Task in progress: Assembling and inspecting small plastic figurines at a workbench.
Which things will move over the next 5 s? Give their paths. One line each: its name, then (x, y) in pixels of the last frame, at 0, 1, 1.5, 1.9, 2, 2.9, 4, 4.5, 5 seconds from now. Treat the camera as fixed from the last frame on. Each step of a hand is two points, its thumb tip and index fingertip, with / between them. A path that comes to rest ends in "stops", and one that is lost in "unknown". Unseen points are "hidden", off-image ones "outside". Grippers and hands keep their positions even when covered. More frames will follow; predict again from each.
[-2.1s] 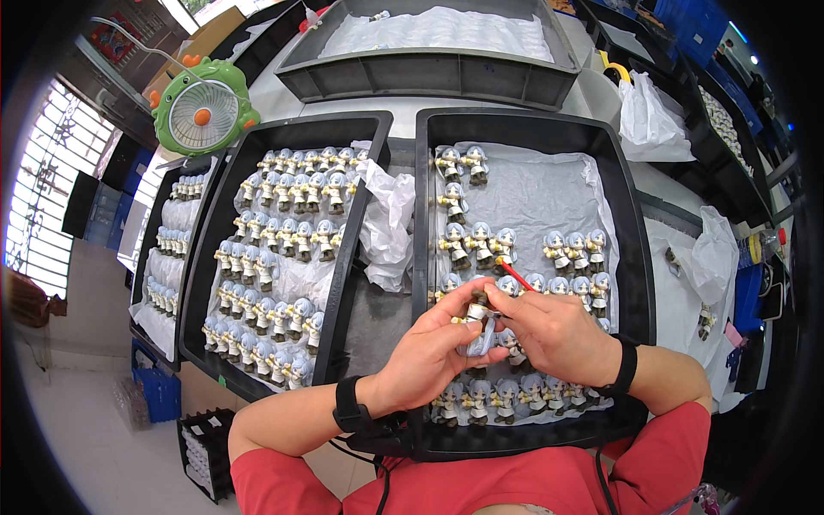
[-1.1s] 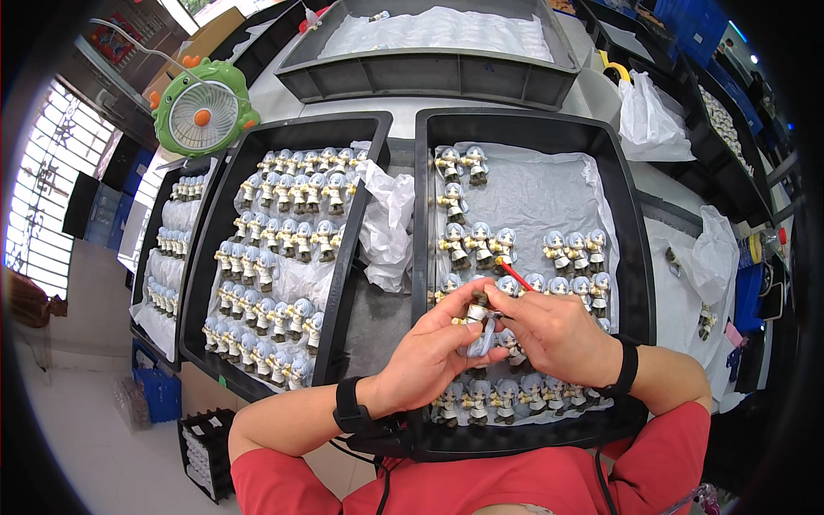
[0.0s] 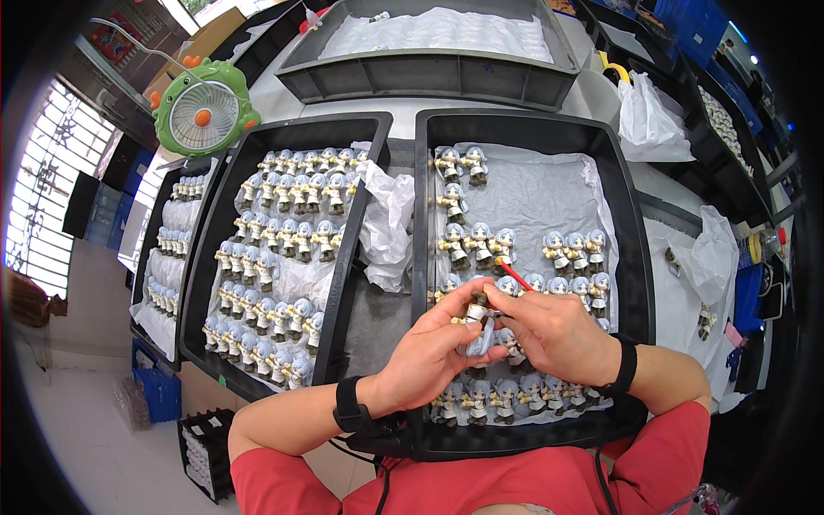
blue-haired plastic figurine: (478, 324) (478, 325) (478, 325) (478, 325) (480, 324) (486, 320) (464, 269) (448, 266) (453, 280)
thin black metal tool: hidden hidden hidden hidden hidden (533, 291) hidden (523, 367) (523, 367)

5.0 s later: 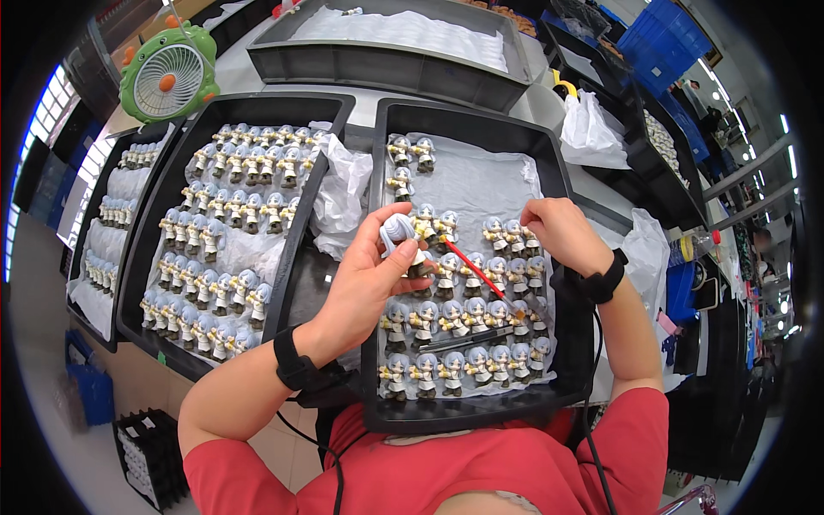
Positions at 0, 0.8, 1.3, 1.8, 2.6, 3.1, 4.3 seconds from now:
blue-haired plastic figurine: (406, 245) (416, 249) (423, 249) (440, 268) (449, 282) (453, 286) hidden
left hand: (413, 238)/(408, 207) (423, 253)/(421, 210) (425, 252)/(429, 212) (436, 252)/(453, 234) (455, 261)/(473, 256) (457, 271)/(473, 262) unknown
right hand: (535, 223)/(530, 221) (503, 263)/(491, 251) (466, 274)/(465, 266) (472, 295)/(460, 277) (470, 309)/(464, 302) (473, 313)/(463, 307) (471, 315)/(467, 312)

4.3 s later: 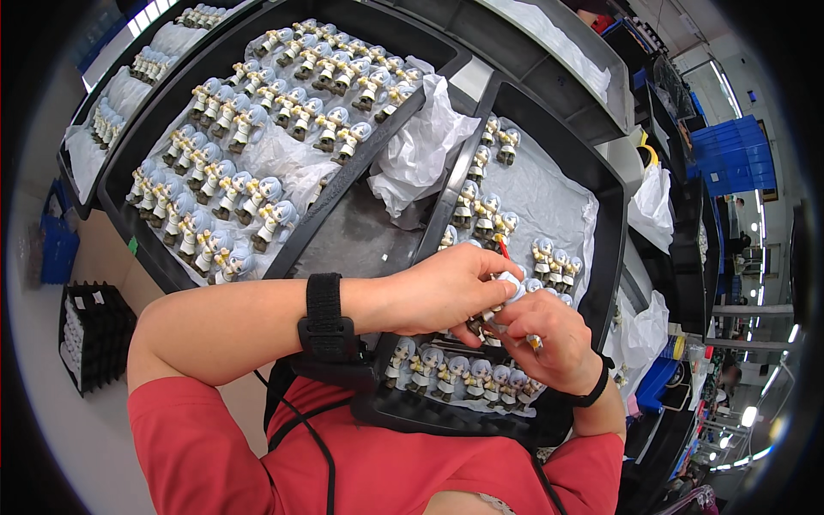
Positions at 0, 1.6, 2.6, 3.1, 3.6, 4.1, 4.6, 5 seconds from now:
blue-haired plastic figurine: hidden (501, 299) (489, 268) (487, 278) (502, 269) (513, 266) (512, 273) (488, 259)
right hand: (504, 331)/(514, 331) (509, 341)/(513, 334) (510, 309)/(533, 243) (473, 317)/(514, 244) (480, 314)/(519, 227) (486, 323)/(509, 225) (487, 305)/(530, 235) (481, 329)/(530, 248)

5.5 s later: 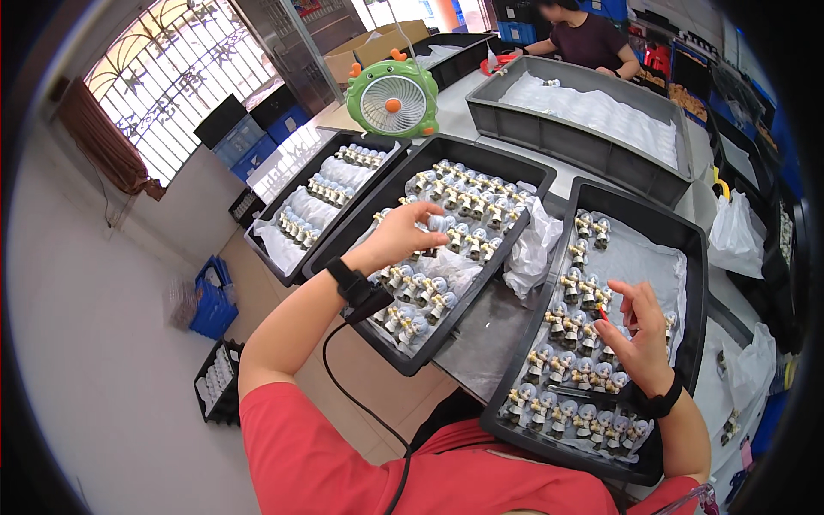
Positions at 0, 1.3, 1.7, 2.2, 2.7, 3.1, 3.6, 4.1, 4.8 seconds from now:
blue-haired plastic figurine: (435, 228) (432, 252) stops
blue-haired plastic figurine: (601, 232) (602, 232) (593, 247) (586, 302) (582, 304) (579, 307) (584, 301) (583, 302) (583, 295)
left hand: (446, 240)/(444, 213) (550, 344)/(570, 337) (557, 277)/(560, 266) (573, 284)/(586, 277) (572, 289)/(579, 284) (574, 296)/(579, 289) (574, 300)/(580, 286) (571, 288)/(591, 288) (573, 284)/(595, 281)
right hand: (602, 327)/(613, 286) (600, 250)/(607, 218) (591, 279)/(598, 226) (580, 340)/(592, 274) (578, 345)/(585, 280) (577, 346)/(585, 283) (582, 335)/(601, 274) (574, 341)/(599, 272) (575, 338)/(594, 284)

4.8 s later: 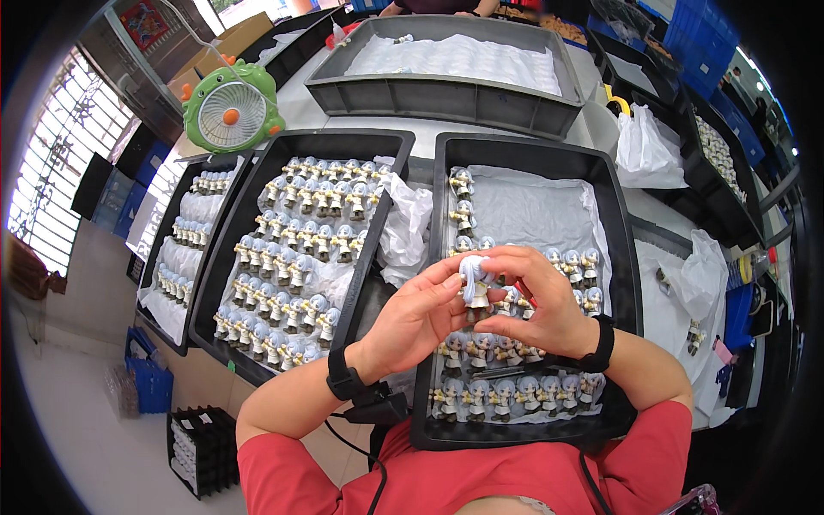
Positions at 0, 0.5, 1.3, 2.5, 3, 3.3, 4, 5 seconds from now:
blue-haired plastic figurine: (474, 286) (458, 271) (300, 275) (316, 262) (316, 274) stops
blue-haired plastic figurine: hidden hidden hidden (548, 268) (547, 246) (489, 298) (474, 298) (473, 298)
left hand: (459, 273)/(487, 256) (455, 289)/(463, 240) (306, 294)/(305, 261) (323, 277)/(318, 249) (480, 348)/(495, 310) (469, 285)/(488, 259) (454, 281)/(472, 264) (463, 287)/(481, 264)
right hand: (482, 329)/(485, 265) (498, 311)/(508, 261) (516, 262)/(514, 247) (548, 216)/(546, 210) (543, 263)/(540, 229) (489, 321)/(481, 265) (487, 335)/(471, 264) (482, 335)/(486, 254)

